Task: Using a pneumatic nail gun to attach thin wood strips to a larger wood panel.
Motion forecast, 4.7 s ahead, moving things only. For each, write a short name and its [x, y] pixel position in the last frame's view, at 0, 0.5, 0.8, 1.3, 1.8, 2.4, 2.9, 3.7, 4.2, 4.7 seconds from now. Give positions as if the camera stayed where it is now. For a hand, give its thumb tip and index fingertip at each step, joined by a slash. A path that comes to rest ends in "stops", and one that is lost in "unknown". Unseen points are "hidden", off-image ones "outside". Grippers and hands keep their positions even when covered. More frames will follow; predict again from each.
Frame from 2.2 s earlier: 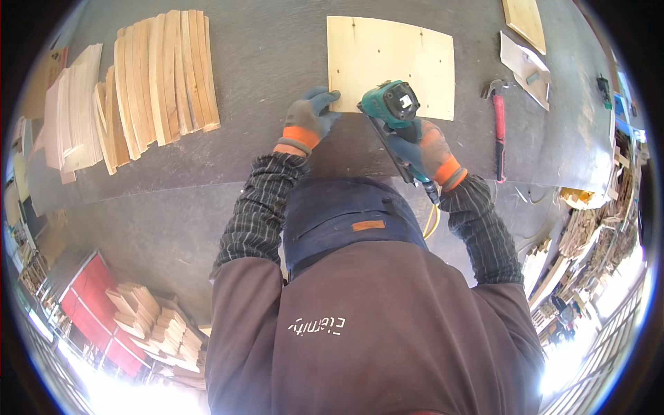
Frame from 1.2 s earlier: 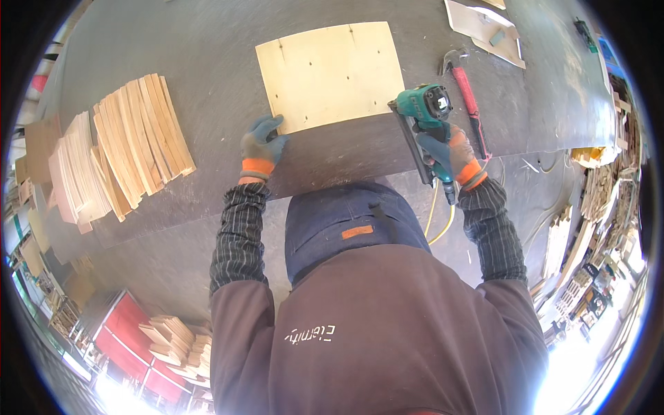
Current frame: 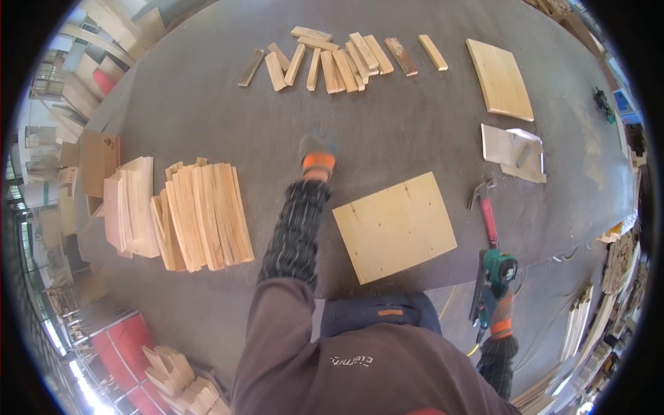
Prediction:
rectangular plywood panel: [395, 226] [395, 226] [395, 226] [395, 226] [393, 241] [389, 255] stops
teal pneumatic nail gun: [496, 282] [482, 318] [468, 284] [441, 266] [449, 269] [450, 273] [442, 281] [416, 290] [403, 240] [408, 255]
short wood strip: [330, 72] [334, 97] [309, 237] [336, 239] [345, 256] [348, 275] [351, 270] [355, 266] stops
left hand: [336, 136]/[322, 137] [339, 116]/[334, 114] [334, 253]/[332, 252] [348, 249]/[355, 247] [350, 261]/[371, 251] [360, 285]/[379, 271] [363, 281]/[379, 270] [368, 281]/[381, 271] [381, 290]/[384, 271] [380, 286]/[383, 271]
right hand: [488, 287]/[488, 286] [475, 322]/[477, 317] [459, 292]/[462, 291] [434, 278]/[436, 277] [442, 285]/[442, 279] [450, 293]/[442, 278] [450, 301]/[440, 286] [430, 307]/[416, 293] [415, 270]/[405, 257] [417, 282]/[408, 271]

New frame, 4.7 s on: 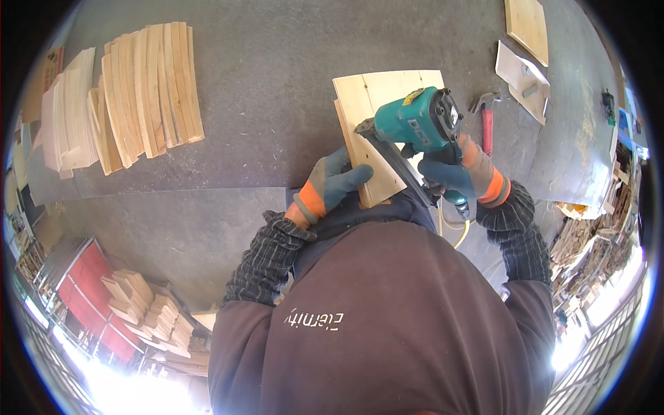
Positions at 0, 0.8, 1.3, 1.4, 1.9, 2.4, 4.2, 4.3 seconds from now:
rectangular plywood panel: [386, 133] [375, 116] [371, 107] [371, 107] [371, 107] [371, 107] [408, 152] [408, 153]
teal pneumatic nail gun: [420, 133] [460, 156] [477, 202] [473, 216] [497, 186] [529, 134] [529, 143] [529, 143]
short wood strip: hidden outside outside outside outside [374, 70] [423, 136] [424, 138]
left hand: [372, 170]/[371, 154] [333, 140]/[331, 128] outside outside outside [410, 105]/[398, 101] [474, 116]/[451, 113] [472, 116]/[449, 112]
right hand: [431, 170]/[415, 154] [456, 188]/[445, 170] [464, 215]/[465, 211] [461, 228]/[462, 227] [490, 198]/[492, 196] [502, 146]/[509, 133] [467, 171]/[452, 151] [468, 172]/[451, 152]

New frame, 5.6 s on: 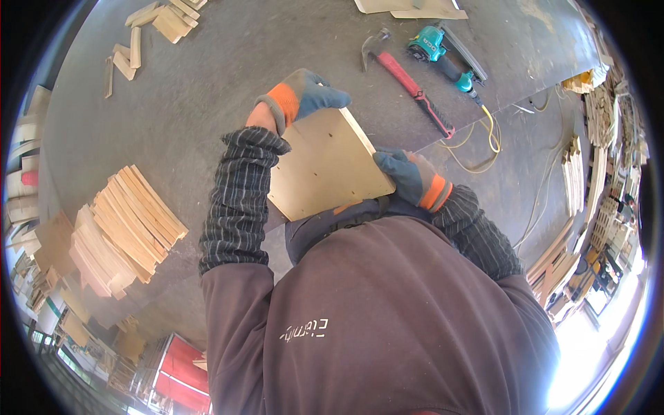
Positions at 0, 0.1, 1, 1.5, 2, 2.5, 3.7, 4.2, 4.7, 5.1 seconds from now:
rectangular plywood panel: [326, 162] [326, 162] [318, 159] [316, 155] [300, 150] [300, 147] [296, 150] stops
teal pneumatic nail gun: [444, 55] [444, 55] [444, 55] [444, 55] [437, 51] [375, 126] [342, 102] [337, 99] [361, 122] [375, 133]
left hand: [345, 100]/[329, 106] [345, 100]/[330, 106] [334, 114]/[333, 106] [327, 107]/[326, 98] [311, 94]/[302, 91] [311, 93]/[302, 88] [316, 90]/[306, 86] stops
right hand: [378, 160]/[363, 156] [376, 164]/[365, 153] [374, 176]/[375, 141] [446, 86]/[458, 59] [449, 76]/[447, 54] [395, 158]/[392, 146] [363, 126]/[359, 119] [359, 124]/[355, 115] [378, 147]/[375, 135] [388, 159]/[382, 147]

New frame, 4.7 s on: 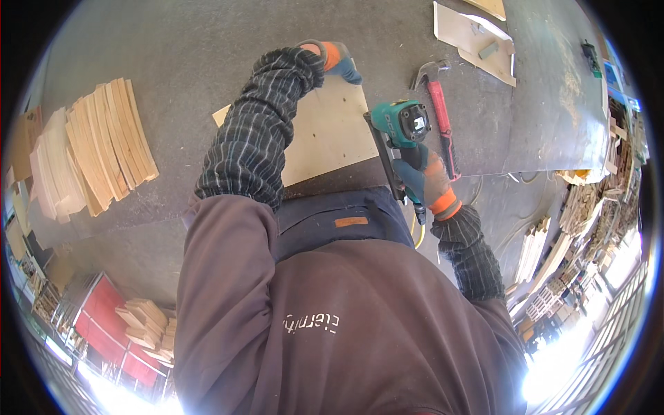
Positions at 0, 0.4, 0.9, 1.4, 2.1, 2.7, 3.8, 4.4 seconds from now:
teal pneumatic nail gun: [400, 137] [407, 152] [418, 159] [480, 125] [483, 119] stops
long wood strip: hidden hidden hidden hidden [136, 133] [138, 127] [234, 89] [277, 89]
left hand: [357, 81]/[348, 75] [357, 82]/[348, 74] [356, 79]/[344, 72] [353, 88]/[341, 85] [201, 148]/[181, 156] [148, 162]/[146, 165] [209, 129]/[196, 121] [221, 123]/[225, 115]
right hand: [400, 165]/[397, 151] [403, 180]/[400, 166] [414, 185]/[410, 172] [482, 137]/[489, 121] [440, 154]/[449, 133] [410, 154]/[415, 131] [379, 119]/[388, 97] [348, 82]/[358, 57]

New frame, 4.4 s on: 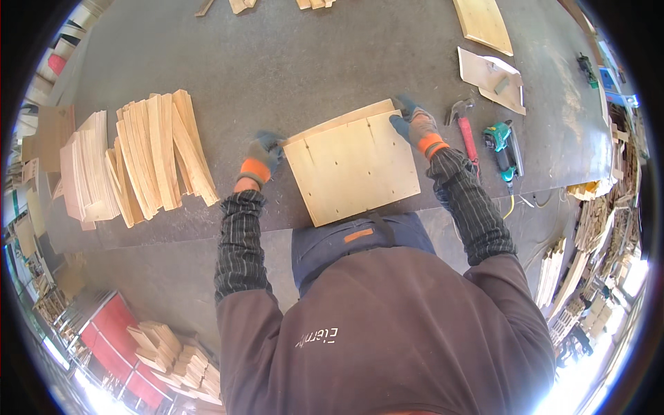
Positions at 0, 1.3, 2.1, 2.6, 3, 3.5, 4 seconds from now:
long wood strip: [340, 120] [342, 130] [237, 143] [214, 147] stops
long wood strip: [163, 151] [163, 151] [163, 151] [167, 149] [186, 143] [326, 123] [337, 121]
left hand: [282, 147]/[285, 139] [303, 156]/[289, 147] [251, 188]/[244, 186] [189, 193]/[169, 201] [197, 192]/[179, 192] [282, 146]/[278, 130] [281, 146]/[284, 130]
right hand: [397, 119]/[403, 98] [400, 122]/[406, 107] [300, 95]/[289, 74] [361, 120]/[353, 99] [399, 129]/[395, 109] [415, 108]/[417, 87] [395, 120]/[396, 101]

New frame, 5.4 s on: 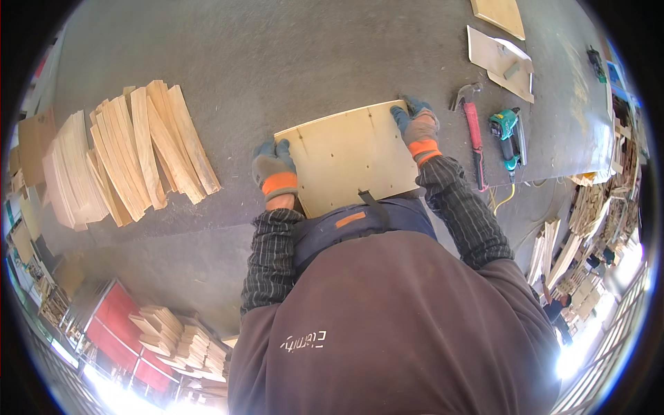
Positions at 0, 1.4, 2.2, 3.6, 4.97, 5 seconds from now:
teal pneumatic nail gun: [508, 135] [506, 130] [443, 126] [309, 145] [468, 127] [475, 127]
left hand: [285, 142]/[277, 144] [352, 113]/[349, 110] [357, 112]/[353, 108] [298, 143]/[283, 122] [284, 148]/[271, 126] [283, 148]/[269, 125]
right hand: [395, 109]/[405, 97] [499, 147]/[512, 129] [433, 141]/[430, 135] [326, 150]/[333, 146] [453, 134]/[452, 130] [464, 133]/[462, 129]

